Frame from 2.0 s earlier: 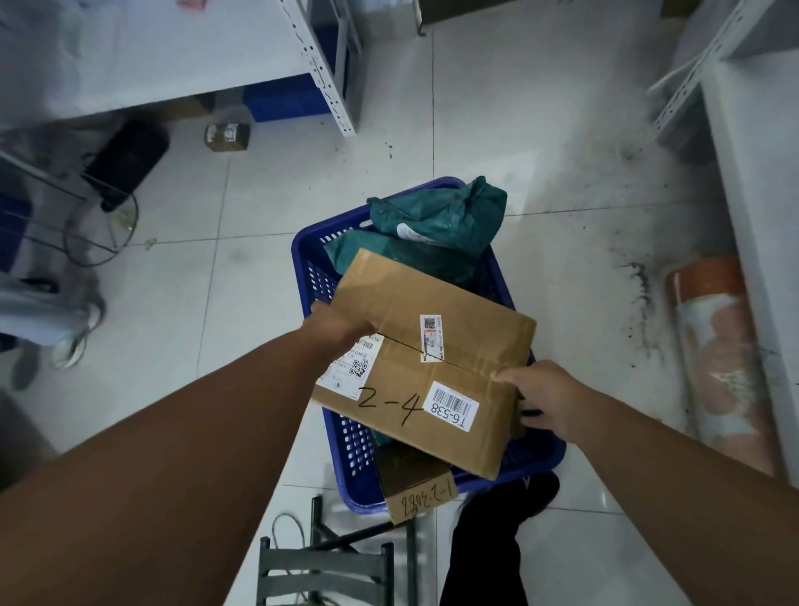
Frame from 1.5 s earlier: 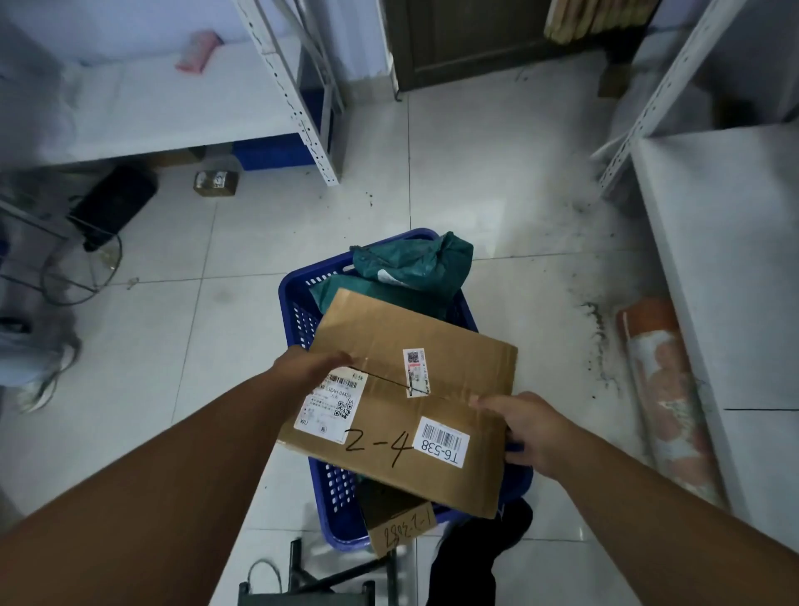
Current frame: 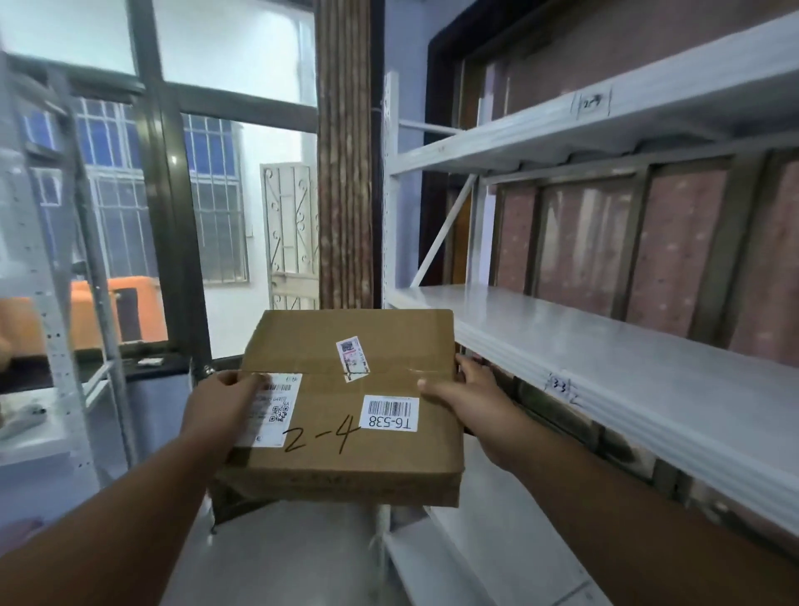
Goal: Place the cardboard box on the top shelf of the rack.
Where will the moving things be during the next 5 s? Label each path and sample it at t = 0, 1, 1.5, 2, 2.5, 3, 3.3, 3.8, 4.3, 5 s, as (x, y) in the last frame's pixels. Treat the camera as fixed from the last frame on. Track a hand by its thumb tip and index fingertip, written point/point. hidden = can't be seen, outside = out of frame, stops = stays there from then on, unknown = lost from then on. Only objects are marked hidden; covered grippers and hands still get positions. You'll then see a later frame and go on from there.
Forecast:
brown cardboard box marked 2-4: (346, 400) outside outside outside hidden hidden hidden hidden outside hidden
left hand: (266, 377)/(264, 384) (318, 6)/(318, 22) unknown
right hand: (414, 380)/(432, 353) outside outside unknown

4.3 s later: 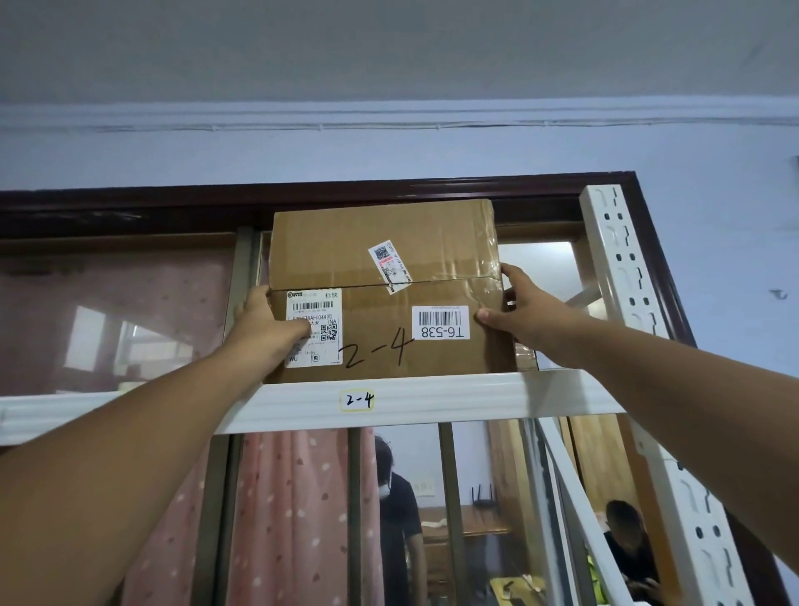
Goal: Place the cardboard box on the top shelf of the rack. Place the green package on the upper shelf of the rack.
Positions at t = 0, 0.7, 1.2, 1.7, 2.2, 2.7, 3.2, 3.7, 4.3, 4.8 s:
brown cardboard box marked 2-4: (387, 294) (393, 289) (387, 284) (273, 317) stops
left hand: (305, 332)/(281, 291) (312, 338)/(280, 303) (283, 318)/(237, 276) (127, 330)/(79, 264) outside unknown
right hand: (475, 310)/(490, 267) (481, 309)/(494, 270) (444, 288)/(485, 247) (266, 307)/(278, 265) outside unknown

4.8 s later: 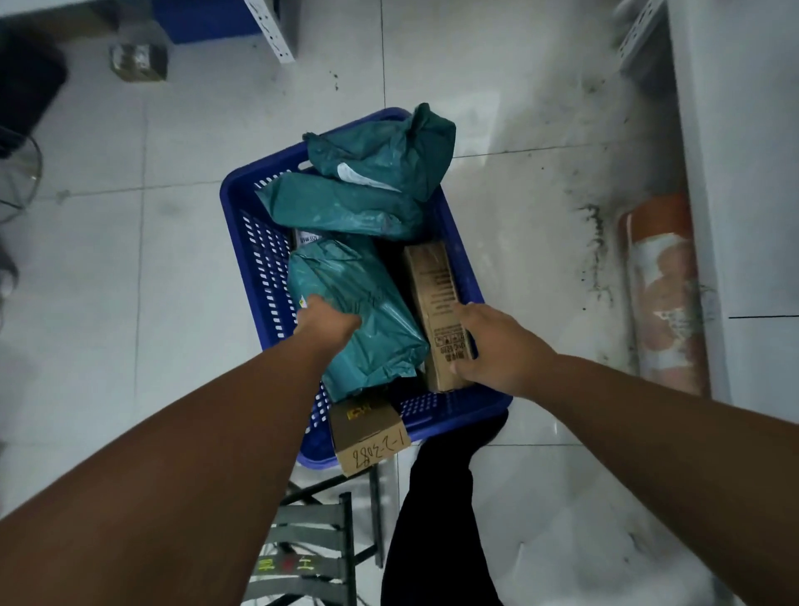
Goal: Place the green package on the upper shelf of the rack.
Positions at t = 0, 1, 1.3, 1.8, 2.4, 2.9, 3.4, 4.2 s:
boxy green package marked 2-3: (356, 315) (350, 318) (342, 279) hidden hidden hidden hidden hidden
left hand: (357, 321)/(318, 304) (331, 318)/(333, 320) (313, 291)/(330, 309) unknown
right hand: (457, 368)/(451, 321) (420, 376)/(432, 298) (397, 392)/(464, 246) unknown

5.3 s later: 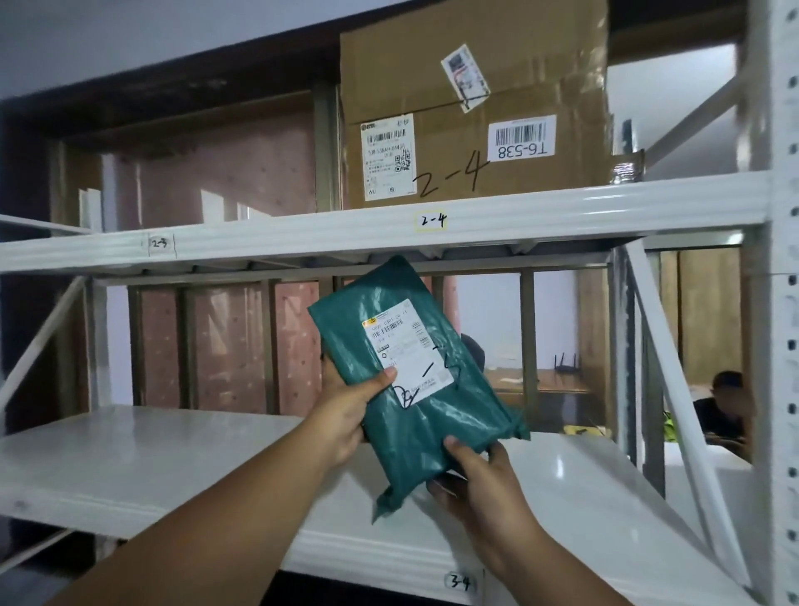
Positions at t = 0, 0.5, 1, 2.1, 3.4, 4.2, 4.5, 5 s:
boxy green package marked 2-3: (412, 375) (373, 389) (160, 448) outside (230, 155) (222, 151) (232, 148) (232, 148)
left hand: (404, 371)/(377, 353) (325, 381)/(302, 351) (110, 431)/(100, 422) outside (205, 198)/(213, 163) (184, 201)/(176, 185) (140, 198)/(134, 182) outside
right hand: (446, 444)/(457, 428) (413, 438)/(423, 406) (219, 454)/(220, 421) (59, 101)/(59, 65) (220, 141)/(262, 165) (254, 176)/(288, 148) (223, 166)/(257, 142) (63, 191)/(114, 163)

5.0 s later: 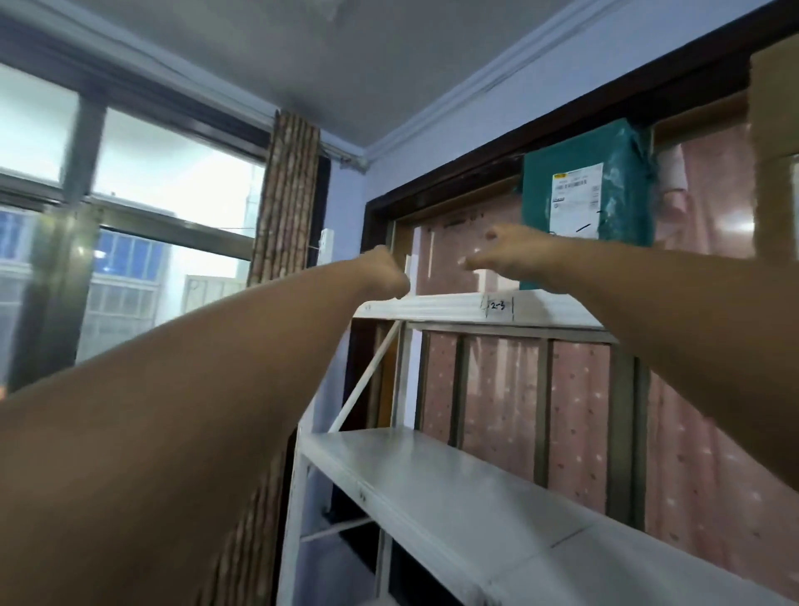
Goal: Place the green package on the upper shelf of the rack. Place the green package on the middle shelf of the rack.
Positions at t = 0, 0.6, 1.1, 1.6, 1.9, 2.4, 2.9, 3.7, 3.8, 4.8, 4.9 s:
left hand: (403, 286)/(388, 258) (257, 413)/(241, 404) (178, 557)/(165, 541) outside outside outside outside outside outside outside outside
right hand: (458, 263)/(485, 235) (287, 412)/(315, 379) (220, 586)/(247, 547) outside outside outside outside outside outside outside outside

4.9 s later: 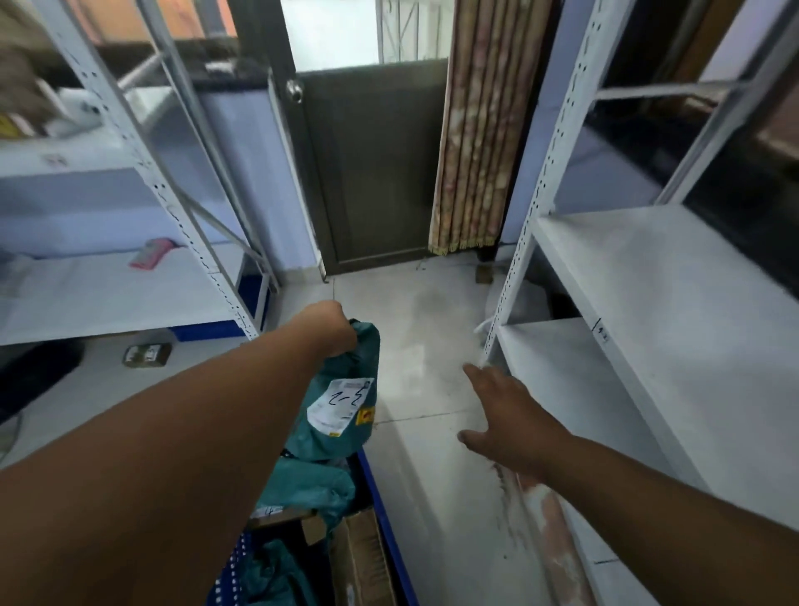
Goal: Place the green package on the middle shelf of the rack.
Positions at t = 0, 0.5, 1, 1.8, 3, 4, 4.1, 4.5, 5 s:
left hand: (346, 343)/(335, 331) (423, 184)/(394, 198) unknown
right hand: (453, 434)/(466, 360) (588, 371)/(603, 231) unknown

